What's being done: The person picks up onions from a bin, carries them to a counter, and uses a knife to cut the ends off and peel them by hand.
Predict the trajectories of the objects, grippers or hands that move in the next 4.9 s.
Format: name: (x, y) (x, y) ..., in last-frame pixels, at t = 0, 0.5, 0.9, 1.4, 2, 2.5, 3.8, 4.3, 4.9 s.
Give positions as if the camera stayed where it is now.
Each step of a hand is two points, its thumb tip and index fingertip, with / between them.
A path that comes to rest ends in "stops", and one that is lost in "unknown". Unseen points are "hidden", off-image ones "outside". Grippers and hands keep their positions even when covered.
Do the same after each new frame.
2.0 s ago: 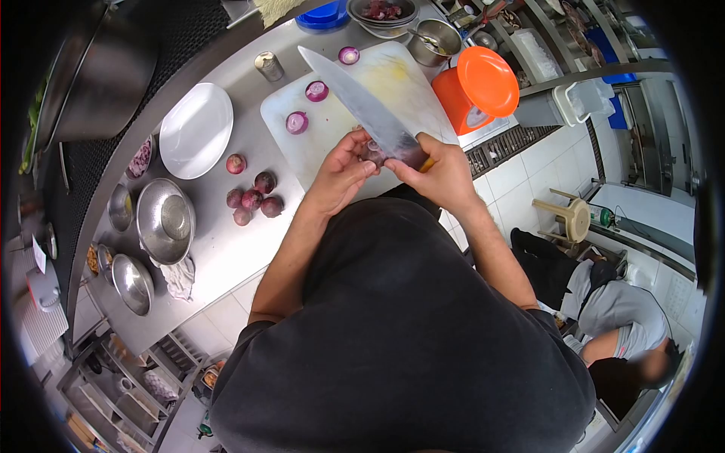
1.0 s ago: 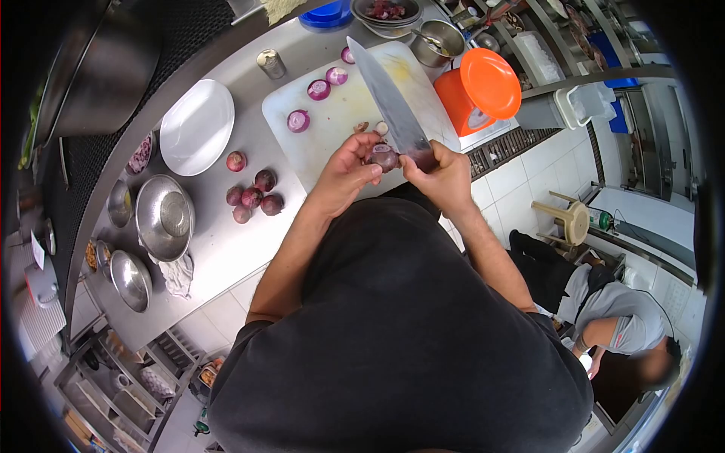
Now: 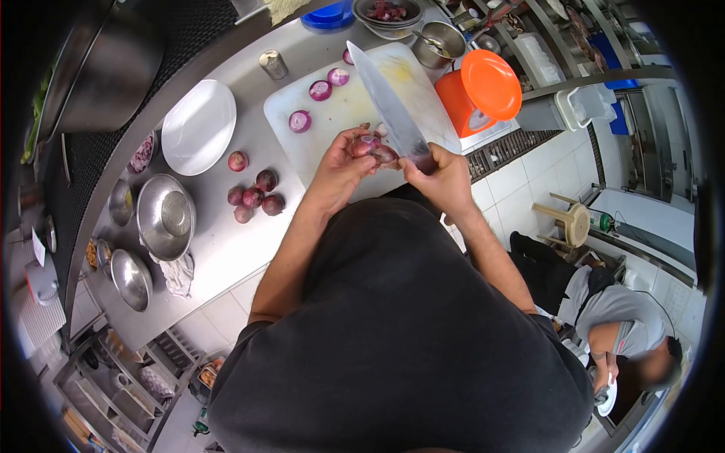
large chef's knife: (397, 117) (392, 117) (404, 117) (406, 113) (403, 116) (367, 122) (362, 128) (371, 123) (378, 118)
small red onion, purple inside: (365, 146) (365, 142) (353, 140) (346, 141) (349, 144) (361, 147) (360, 153) (365, 154) (368, 149)
left hand: (369, 158)/(368, 131) (369, 153)/(362, 127) (347, 152)/(347, 124) (340, 153)/(340, 128) (346, 152)/(346, 128) (363, 164)/(358, 130) (368, 166)/(364, 135) (372, 172)/(369, 137) (367, 164)/(362, 131)
right hand: (402, 165)/(425, 168) (402, 168)/(423, 170) (407, 158)/(428, 164) (409, 141)/(427, 150) (398, 150)/(420, 152) (377, 163)/(393, 150) (379, 164)/(403, 143) (382, 157)/(412, 159) (383, 173)/(411, 137)

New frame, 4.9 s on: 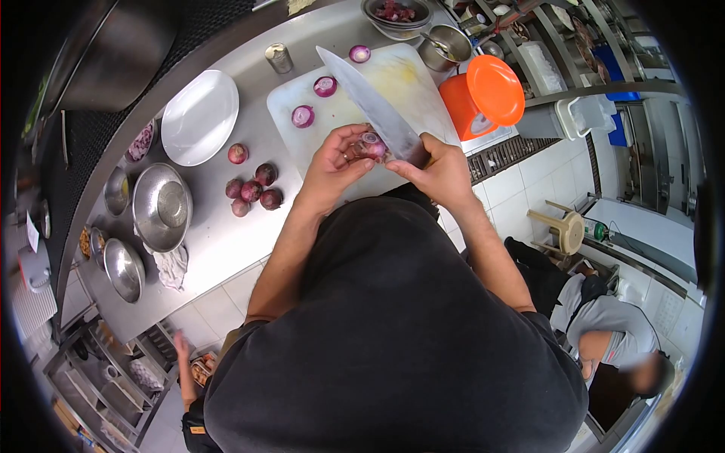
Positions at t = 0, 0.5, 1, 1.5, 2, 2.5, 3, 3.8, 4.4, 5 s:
large chef's knife: (383, 117) (376, 123) (373, 125) (367, 133) (381, 120) (377, 118) (381, 114) (377, 124) (385, 117) (381, 113)
left hand: (370, 162)/(367, 129) (374, 168)/(369, 129) (375, 169)/(370, 132) (375, 170)/(376, 139) (376, 167)/(371, 128) (379, 166)/(370, 128) (382, 168)/(372, 131) (385, 168)/(373, 135) (382, 165)/(368, 129) (381, 163)/(368, 129)
right hand: (386, 171)/(415, 137) (381, 169)/(420, 163) (384, 163)/(415, 135) (387, 166)/(423, 166) (385, 175)/(419, 138) (383, 165)/(417, 135) (384, 163)/(416, 143) (395, 156)/(434, 163) (387, 165)/(420, 152) (386, 157)/(427, 162)

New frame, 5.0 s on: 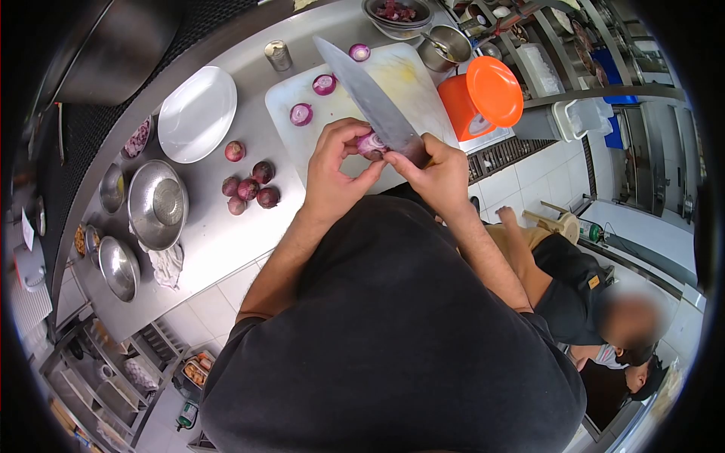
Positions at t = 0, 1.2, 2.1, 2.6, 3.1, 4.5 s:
large chef's knife: (382, 112) (383, 111) (367, 135) (347, 133) (341, 119) (371, 110)
small red onion, purple inside: (369, 145) (373, 145) (349, 158) (322, 159) (343, 159) (329, 151)
bunch of onion skins: hidden hidden (385, 131) (385, 131) (385, 131) (367, 156)
left hand: (382, 161)/(369, 127) (384, 162)/(370, 127) (365, 173)/(351, 143) (349, 171)/(328, 140) (362, 166)/(347, 145) (314, 141)/(335, 143)
right hand: (387, 156)/(427, 162) (387, 157)/(429, 162) (378, 169)/(409, 169) (358, 162)/(390, 161) (360, 154)/(390, 148) (373, 150)/(392, 153)

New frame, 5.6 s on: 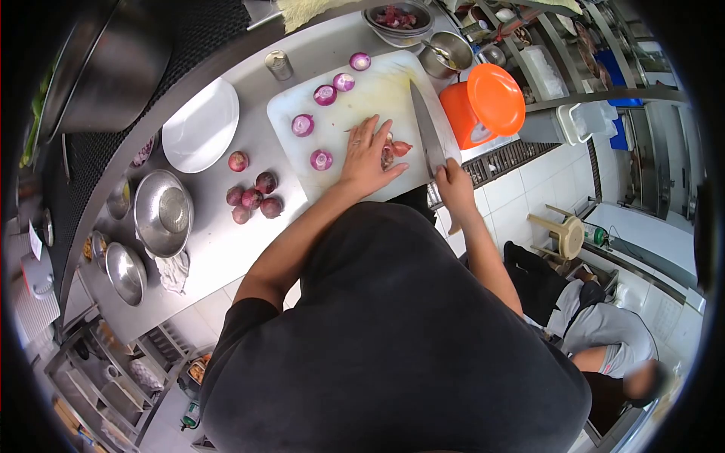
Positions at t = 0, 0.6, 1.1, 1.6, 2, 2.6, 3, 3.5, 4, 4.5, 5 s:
large chef's knife: (429, 138) (402, 181) (437, 108) (424, 143) (417, 123) (416, 122) (417, 120) (419, 121) (412, 152) (402, 161) (406, 165)
small red onion, purple inside: (322, 160) (322, 160) (322, 160) (322, 160) (323, 159) (323, 115) stops
unpeeled red onion: (238, 161) (238, 161) (238, 161) (238, 161) (238, 161) (238, 161) (238, 159) (321, 149) (378, 153) stops
left hand: (400, 162)/(390, 122) (397, 138)/(407, 132) (423, 9)/(422, 2) (369, 78)/(368, 61) (326, 169)/(328, 154) (316, 137)/(310, 117) (244, 169)/(233, 152) (333, 158)/(322, 134) (387, 163)/(376, 138) (386, 163)/(379, 150) (387, 163)/(379, 150)
right hand: (438, 167)/(444, 172) (407, 195)/(415, 202) (436, 142)/(445, 145) (430, 179)/(438, 171) (422, 160)/(434, 158) (420, 160)/(434, 156) (420, 161)/(433, 160) (419, 161)/(432, 161) (429, 198)/(441, 195) (426, 206)/(436, 199) (429, 209)/(439, 203)

